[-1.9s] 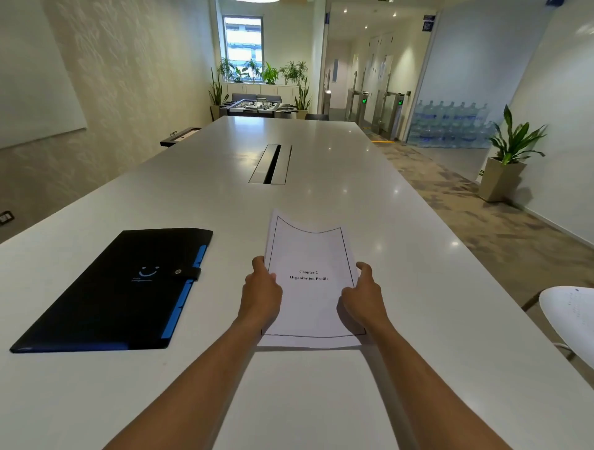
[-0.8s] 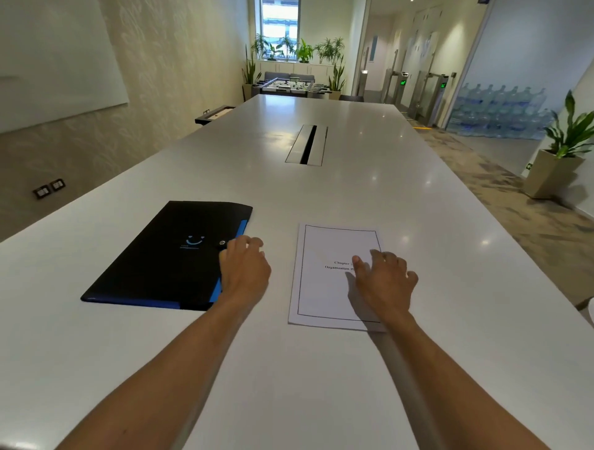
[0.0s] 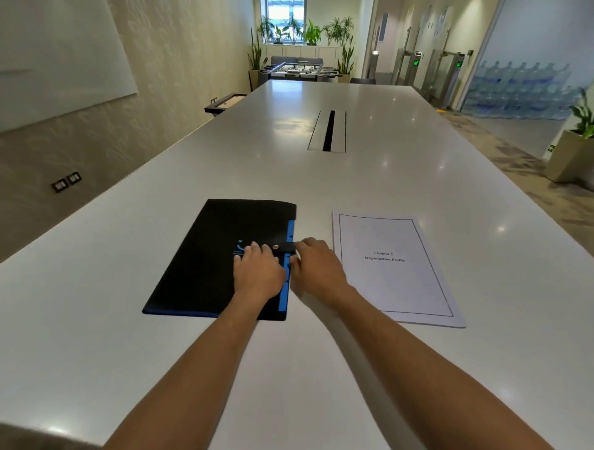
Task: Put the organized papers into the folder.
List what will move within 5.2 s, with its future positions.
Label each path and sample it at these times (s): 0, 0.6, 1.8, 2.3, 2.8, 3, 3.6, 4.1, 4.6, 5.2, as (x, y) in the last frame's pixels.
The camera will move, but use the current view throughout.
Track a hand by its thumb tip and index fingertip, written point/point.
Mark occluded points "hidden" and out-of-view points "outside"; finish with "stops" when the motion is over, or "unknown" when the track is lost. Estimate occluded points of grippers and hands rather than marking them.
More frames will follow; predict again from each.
black and blue smiley folder: (232, 253) (239, 261) (241, 248) (248, 244) (250, 246) (249, 246) (251, 250) stops
left hand: (275, 258)/(265, 252) (268, 254)/(268, 244) (291, 230)/(294, 226) (298, 237)/(273, 195) (283, 240)/(283, 192) (274, 223)/(299, 186) (300, 242)/(292, 226) (340, 277)/(299, 245) (339, 280)/(303, 258) (339, 277)/(302, 252)
right hand: (291, 255)/(293, 248) (273, 249)/(292, 258) (316, 240)/(317, 228) (320, 225)/(321, 214) (321, 229)/(323, 218) (324, 233)/(324, 223) (344, 234)/(361, 223) (417, 265)/(431, 267) (425, 252)/(438, 263) (432, 265)/(429, 258)

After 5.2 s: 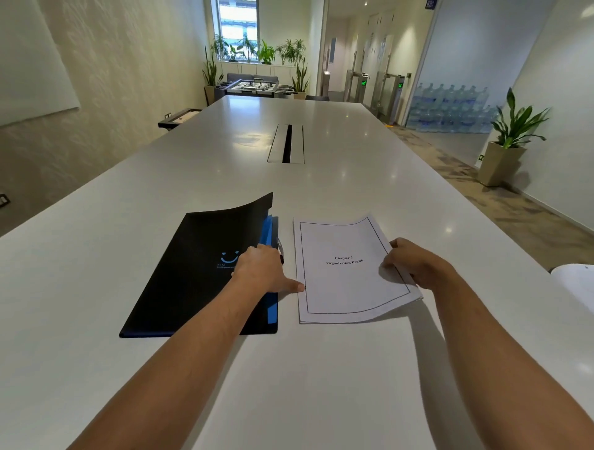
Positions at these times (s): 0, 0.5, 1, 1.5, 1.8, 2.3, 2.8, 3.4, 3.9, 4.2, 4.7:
stack of white printed papers: (347, 265) (346, 225) (306, 246) (300, 242) hidden hidden hidden hidden hidden hidden hidden
black and blue smiley folder: (215, 265) (216, 258) (221, 258) (240, 262) (253, 264) (253, 271) (258, 276) stops
left hand: (304, 284)/(267, 262) (265, 258)/(261, 248) (269, 252)/(266, 247) (290, 249)/(286, 241) (302, 246)/(296, 243) (313, 256)/(316, 238) (305, 263)/(301, 258) (295, 264)/(301, 262) (298, 263)/(301, 264) (295, 265)/(300, 262) (248, 259)/(228, 238)
right hand: (390, 264)/(387, 258) (392, 230)/(387, 209) (346, 238)/(338, 217) (315, 254)/(315, 232) (281, 267)/(276, 263) (316, 253)/(321, 246) (314, 265)/(319, 237) (310, 271)/(305, 260) (308, 271)/(304, 263) (306, 270)/(306, 264) (304, 278)/(323, 283)

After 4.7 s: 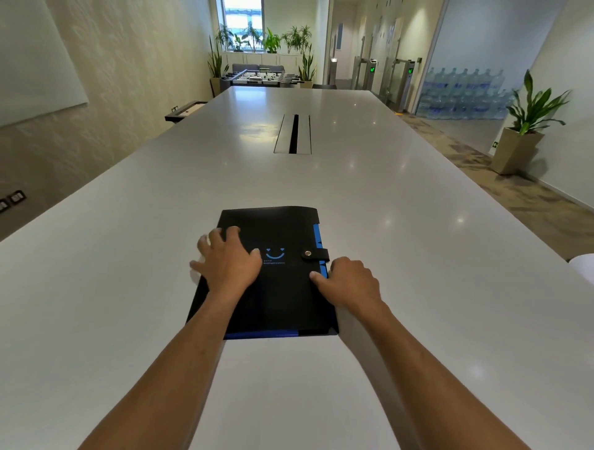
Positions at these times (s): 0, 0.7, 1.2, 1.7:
black and blue smiley folder: (267, 266) (292, 251) (299, 197) (284, 184)
left hand: (256, 251)/(235, 229) (251, 239)/(241, 218) (266, 211)/(257, 196) (254, 192)/(248, 188)
right hand: (312, 270)/(331, 275) (330, 261)/(342, 248) (333, 209)/(346, 196) (308, 190)/(322, 183)

